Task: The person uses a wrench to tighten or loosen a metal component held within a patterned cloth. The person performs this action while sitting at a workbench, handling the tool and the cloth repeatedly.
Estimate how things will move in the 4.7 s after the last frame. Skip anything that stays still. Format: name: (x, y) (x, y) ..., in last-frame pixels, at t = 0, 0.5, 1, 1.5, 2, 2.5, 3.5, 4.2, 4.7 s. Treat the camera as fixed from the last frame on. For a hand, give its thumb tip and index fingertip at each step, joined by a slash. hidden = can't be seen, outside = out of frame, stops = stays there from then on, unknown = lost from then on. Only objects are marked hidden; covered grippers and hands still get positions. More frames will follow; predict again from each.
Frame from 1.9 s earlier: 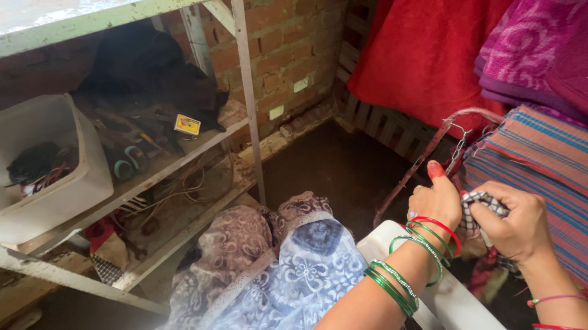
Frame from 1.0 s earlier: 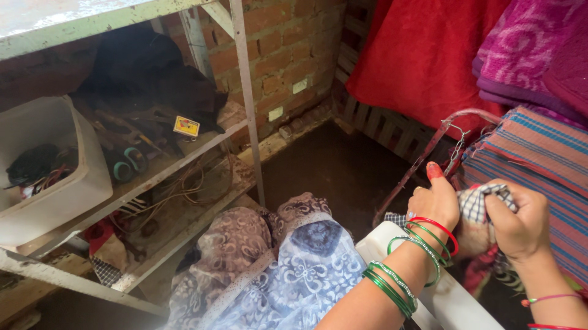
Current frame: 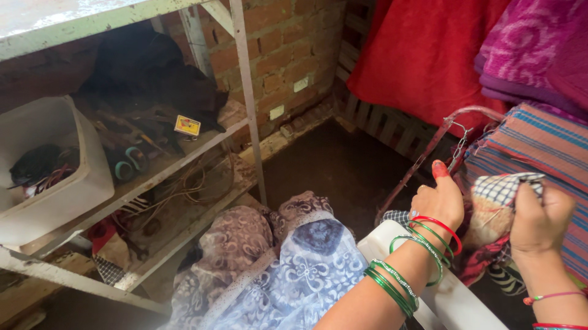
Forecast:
hammer with wooden handle: hidden hidden (436, 181) (455, 191) (465, 166) (423, 150) (239, 48) outside outside
red, beige and checkered patterned cloth: (492, 218) (493, 225) (499, 257) (489, 280) (482, 232) (442, 211) (290, 214) (178, 111) (149, 69)
left hand: (436, 161)/(427, 196) (435, 163)/(426, 197) (448, 182)/(429, 187) (464, 158)/(445, 171) (475, 154)/(466, 134) (409, 125)/(418, 112) outside outside outside
right hand: (524, 189)/(505, 187) (537, 185)/(518, 184) (489, 208)/(491, 199) (463, 232)/(462, 215) (478, 209)/(481, 199) (450, 205)/(449, 188) (287, 157)/(264, 136) (133, 14)/(131, 33) outside

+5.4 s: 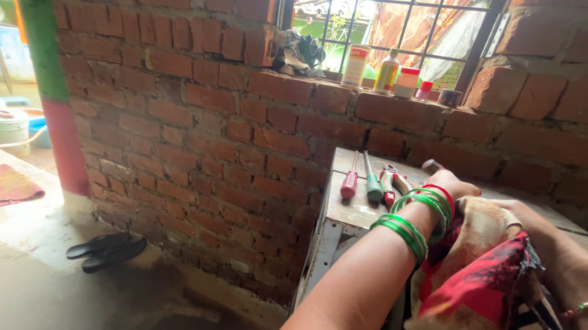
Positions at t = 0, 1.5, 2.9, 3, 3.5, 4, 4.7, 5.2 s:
hammer with wooden handle: (434, 169) (446, 176) (448, 177) (447, 176) (473, 216) stops
red, beige and checkered patterned cloth: (473, 270) (465, 269) (469, 281) (468, 270) (479, 259) (491, 249) outside outside
left hand: (479, 194)/(449, 189) (458, 188)/(437, 182) (457, 192)/(441, 182) (455, 191)/(440, 181) (510, 208)/(506, 186) (510, 190)/(494, 164) outside outside
right hand: (481, 208)/(467, 203) (464, 201)/(449, 200) (484, 197)/(468, 198) (498, 200)/(483, 188) (531, 196)/(522, 191) (541, 175)/(511, 182) outside outside

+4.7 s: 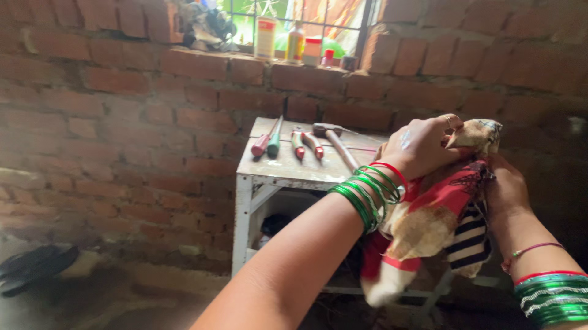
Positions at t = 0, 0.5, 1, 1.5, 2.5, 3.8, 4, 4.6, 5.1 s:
red, beige and checkered patterned cloth: (441, 206) (526, 247) outside outside outside outside outside outside (567, 167)
left hand: (467, 154)/(459, 127) (539, 191)/(545, 175) outside outside outside outside outside outside/(587, 123) (568, 130)/(558, 138)
right hand: (492, 148)/(475, 147) outside/(571, 190) outside outside outside outside outside outside outside

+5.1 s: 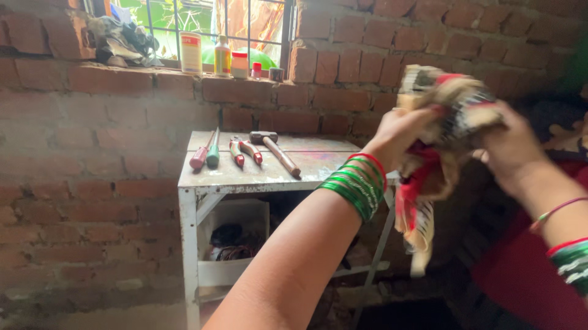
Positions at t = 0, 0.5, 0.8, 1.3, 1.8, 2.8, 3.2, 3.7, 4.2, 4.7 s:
red, beige and checkered patterned cloth: (439, 138) (391, 132) (379, 158) (371, 179) (380, 182) (390, 154) (375, 185) stops
left hand: (436, 109)/(432, 117) (388, 116)/(380, 122) (369, 139)/(335, 124) (357, 155)/(343, 147) (365, 158)/(344, 145) (357, 161)/(342, 147) (355, 152)/(345, 147) (352, 157)/(346, 155) stops
right hand: (473, 114)/(464, 109) (409, 110)/(400, 109) (395, 151)/(412, 146) (353, 137)/(351, 147) (349, 149)/(359, 162) (342, 146)/(352, 148) (354, 137)/(357, 136) (355, 145)/(358, 146) stops

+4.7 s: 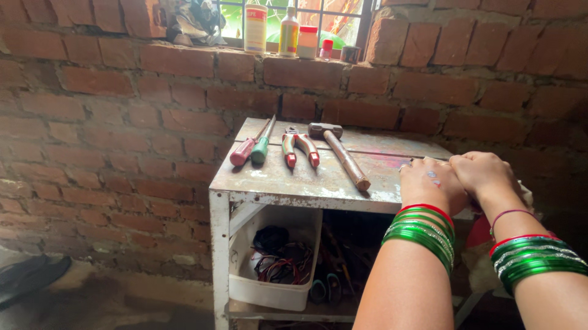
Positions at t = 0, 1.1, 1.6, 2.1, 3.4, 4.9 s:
left hand: (458, 182)/(443, 173) (460, 184)/(445, 173) (459, 183)/(446, 174) (460, 183)/(447, 174) (459, 180)/(445, 173) (471, 179)/(455, 175)
right hand: (456, 159)/(458, 160) (455, 159)/(458, 160) (455, 159)/(460, 160) (456, 158)/(460, 159) (454, 156)/(457, 158) (477, 153)/(481, 162)

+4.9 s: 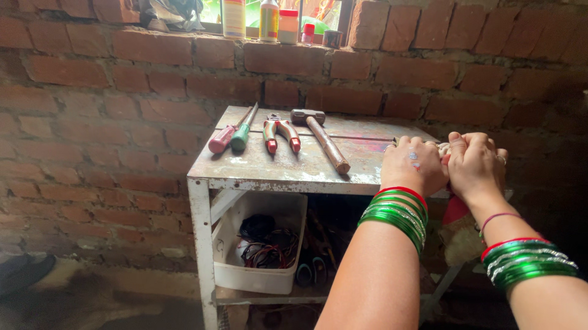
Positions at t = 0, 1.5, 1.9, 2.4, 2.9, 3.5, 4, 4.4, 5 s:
red, beige and checkered patterned cloth: (452, 192) (451, 150) stops
left hand: (448, 157)/(433, 154) (418, 203)/(416, 166) (401, 253)/(412, 217) (385, 244)/(382, 223) (347, 253)/(341, 232) (336, 250)/(329, 229) (345, 228)/(339, 205) (365, 233)/(365, 217) (418, 256)/(418, 254)
right hand: (454, 132)/(459, 142) (424, 219)/(434, 173) (420, 254)/(421, 220) (389, 263)/(391, 236) (342, 257)/(345, 236) (341, 244)/(349, 230) (355, 211)/(361, 208) (382, 213)/(380, 211) (456, 241)/(441, 242)

